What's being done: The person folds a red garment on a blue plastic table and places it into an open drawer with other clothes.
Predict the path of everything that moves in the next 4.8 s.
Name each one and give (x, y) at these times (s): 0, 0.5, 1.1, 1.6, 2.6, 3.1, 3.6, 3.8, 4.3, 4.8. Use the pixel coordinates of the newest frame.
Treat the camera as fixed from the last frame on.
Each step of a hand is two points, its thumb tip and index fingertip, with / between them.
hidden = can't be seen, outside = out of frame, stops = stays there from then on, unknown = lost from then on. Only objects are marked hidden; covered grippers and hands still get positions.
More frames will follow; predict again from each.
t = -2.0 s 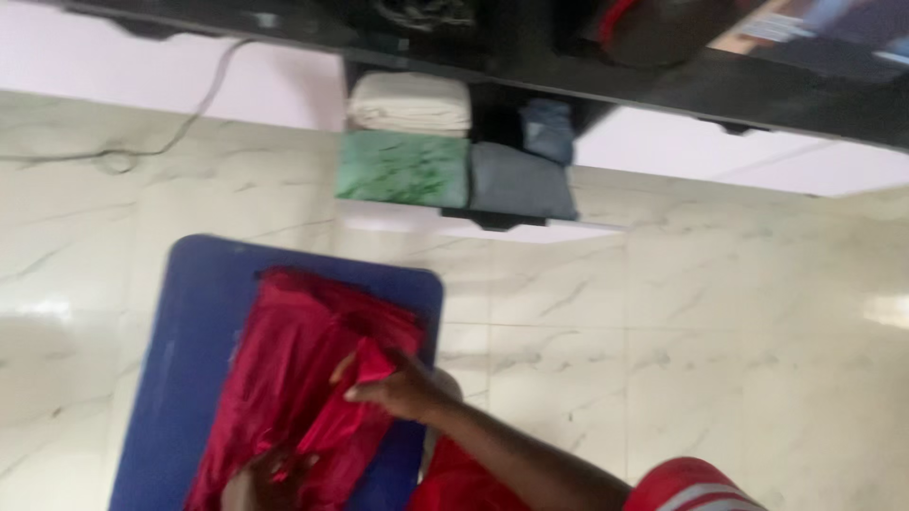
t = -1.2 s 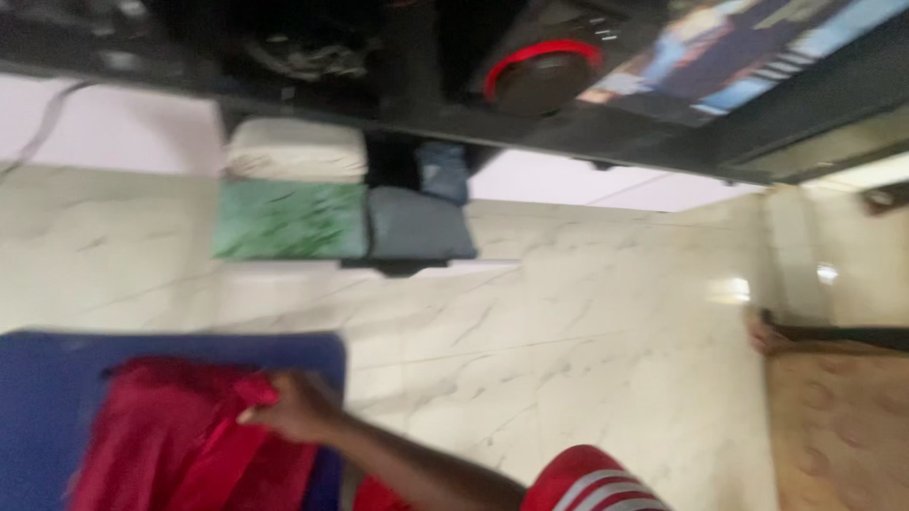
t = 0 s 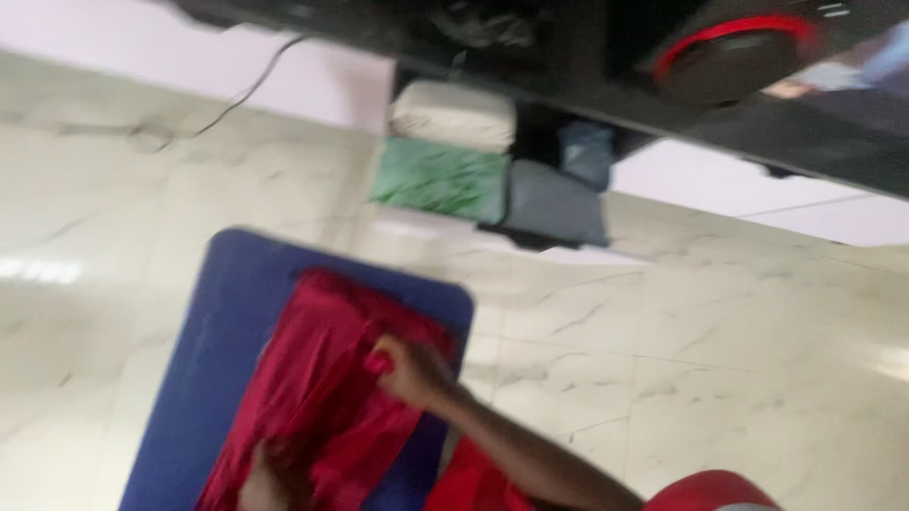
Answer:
red satin garment with long straps: (334, 390) (286, 451) (296, 450) (283, 444) (292, 441) (284, 445) (296, 469) (303, 476) outside outside
left hand: (292, 436)/(284, 441) (260, 489)/(252, 495) (262, 486)/(250, 490) (254, 475)/(242, 485) outside outside outside outside outside outside
right hand: (381, 378)/(378, 353) (325, 389)/(333, 369) (362, 322)/(372, 317) (305, 435)/(318, 417) (304, 484)/(273, 451) (311, 461)/(265, 442) (324, 449)/(274, 432) outside/(242, 509) outside outside

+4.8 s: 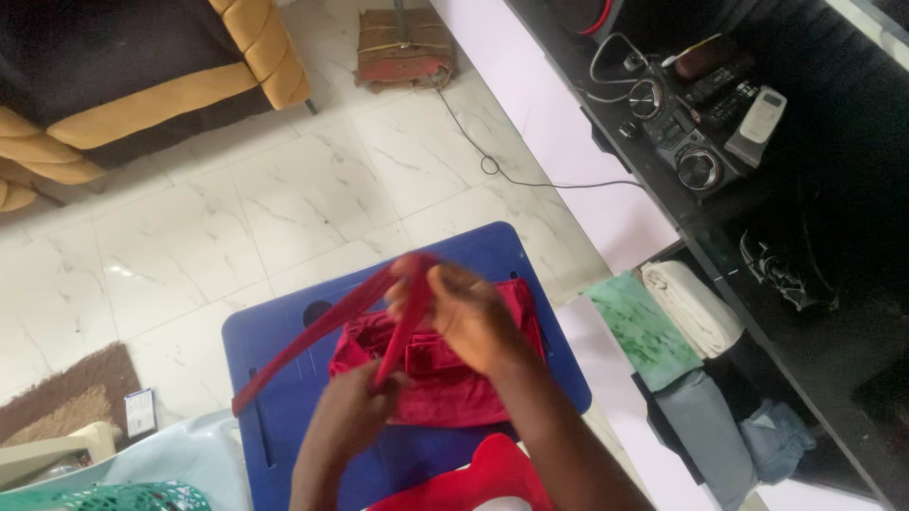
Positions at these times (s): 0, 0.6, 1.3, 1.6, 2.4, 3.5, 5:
red satin garment with long straps: (433, 362) (435, 368) (429, 366) (424, 360) (432, 348) (423, 353) (330, 269)
left hand: (397, 388)/(389, 387) (298, 386)/(293, 375) (301, 411)/(296, 404) (306, 407)/(299, 404) (377, 364)/(357, 357) (313, 400)/(317, 394) (276, 357)/(246, 318)
right hand: (444, 270)/(408, 272) (591, 203)/(550, 145) outside/(875, 41) outside/(868, 80) (480, 416)/(464, 357) (481, 317)/(491, 281) (436, 203)/(456, 199)

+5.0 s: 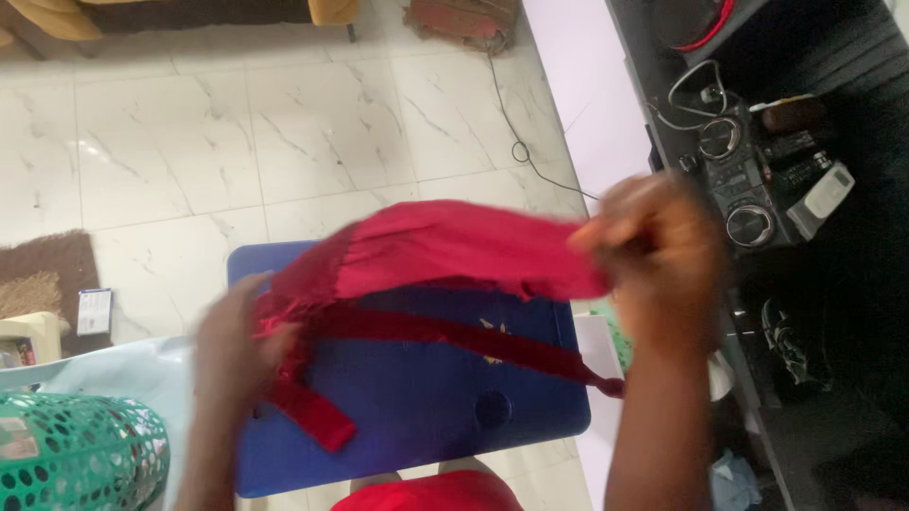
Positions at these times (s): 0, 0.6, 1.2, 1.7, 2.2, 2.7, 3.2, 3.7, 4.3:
red satin garment with long straps: (405, 263) (365, 367) (307, 342) (303, 269) (295, 288) (218, 355) (370, 231) (430, 315) (409, 324)
left hand: (300, 332)/(275, 281) (316, 418)/(323, 400) (303, 381)/(299, 368) (231, 343)/(228, 327) (286, 397)/(276, 384) (73, 393)/(51, 387) (99, 302)/(84, 287) (306, 418)/(304, 402) (336, 415)/(341, 407)
right hand: (582, 236)/(616, 242) (527, 382)/(542, 337) (359, 271)/(352, 274) (411, 302)/(437, 260) (276, 310)/(273, 315) (406, 352)/(398, 308) (645, 98)/(648, 97) (576, 387)/(576, 368) (554, 370)/(565, 365)

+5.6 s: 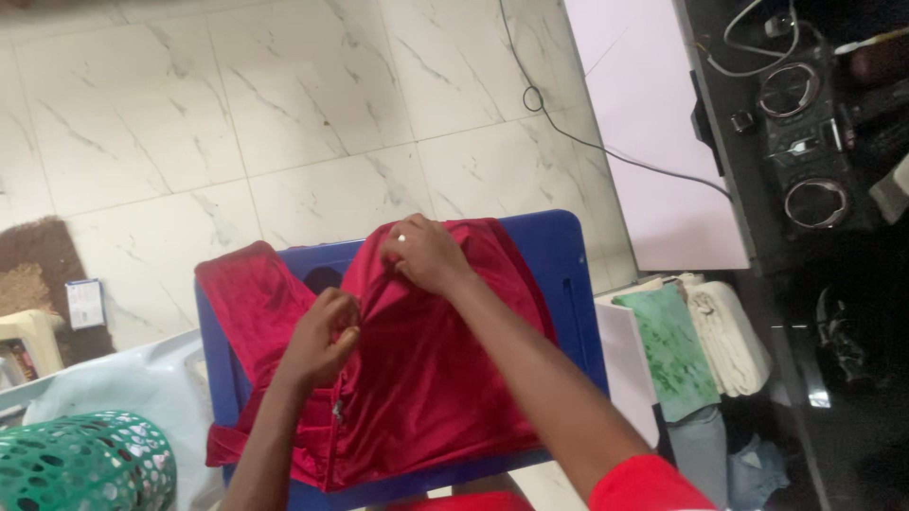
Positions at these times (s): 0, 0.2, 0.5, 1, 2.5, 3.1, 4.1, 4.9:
red satin garment with long straps: (405, 362) (397, 362) (397, 381) (444, 425) (417, 323) (421, 317) (433, 343) (427, 353)
left hand: (352, 329)/(351, 320) (345, 318)/(341, 311) (357, 342)/(361, 328) (299, 465)/(284, 457) (344, 416)/(347, 399) (334, 419)/(312, 400) (349, 469)/(354, 455) (298, 413)/(279, 417)
right hand: (399, 266)/(394, 258) (392, 268)/(393, 263) (440, 308)/(452, 285) (687, 500)/(685, 496) (562, 398)/(571, 396) (615, 378)/(621, 379) (593, 453)/(583, 446) (391, 490)/(359, 454)

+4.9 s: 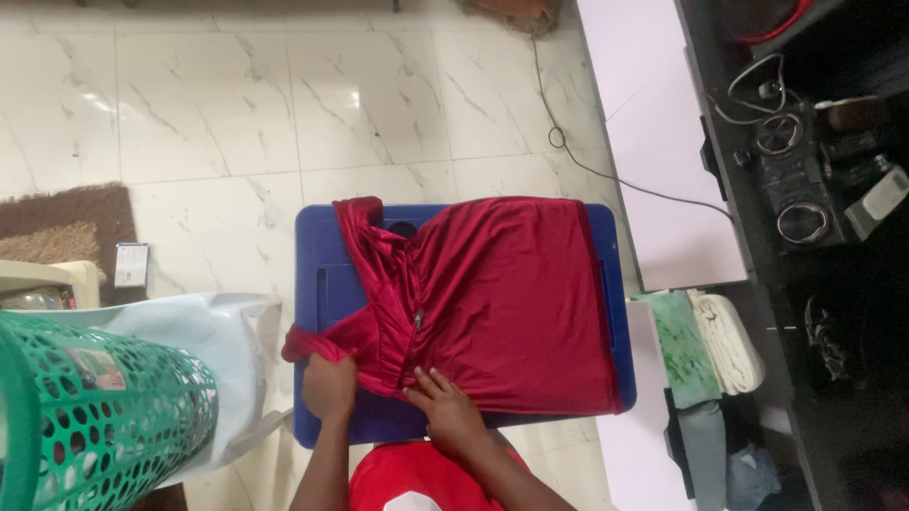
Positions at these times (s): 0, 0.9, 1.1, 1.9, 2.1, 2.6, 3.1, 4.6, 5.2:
red satin garment with long straps: (469, 309) (462, 308) (460, 308) (458, 307) (458, 308) (457, 310) (473, 309) (532, 318) (554, 364)
left hand: (345, 359)/(324, 363) (272, 389)/(278, 393) (256, 375)/(263, 364) (205, 358)/(242, 341) (151, 370)/(183, 332) (36, 350)/(77, 290) outside (110, 338)/(238, 274) (466, 281)/(464, 302)
right hand: (433, 425)/(406, 390) (439, 423)/(407, 392) (437, 421)/(405, 392) (436, 421)/(405, 392) (432, 420)/(403, 391) (433, 415)/(405, 390) (433, 421)/(411, 394) outside/(324, 503) (487, 432)/(473, 343)

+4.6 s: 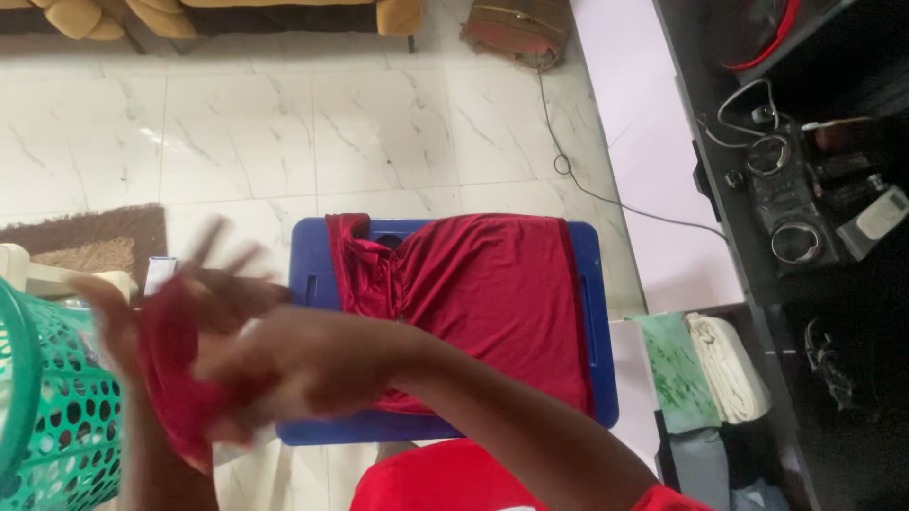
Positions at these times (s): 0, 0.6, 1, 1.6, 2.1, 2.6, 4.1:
red satin garment with long straps: (462, 301) (462, 332) (467, 334) (438, 329) (436, 322) stops
left hand: (88, 291)/(210, 254) (379, 250)/(387, 274) (473, 437)/(487, 366) (300, 387)/(281, 368) (291, 403)/(291, 393) (330, 425)/(327, 407) (360, 380)/(347, 354)
right hand: (238, 434)/(233, 425) (402, 393)/(401, 317) (711, 318)/(713, 313) (512, 378)/(522, 342) (433, 379)/(440, 373) (507, 368)/(513, 367) (529, 399)/(527, 409)

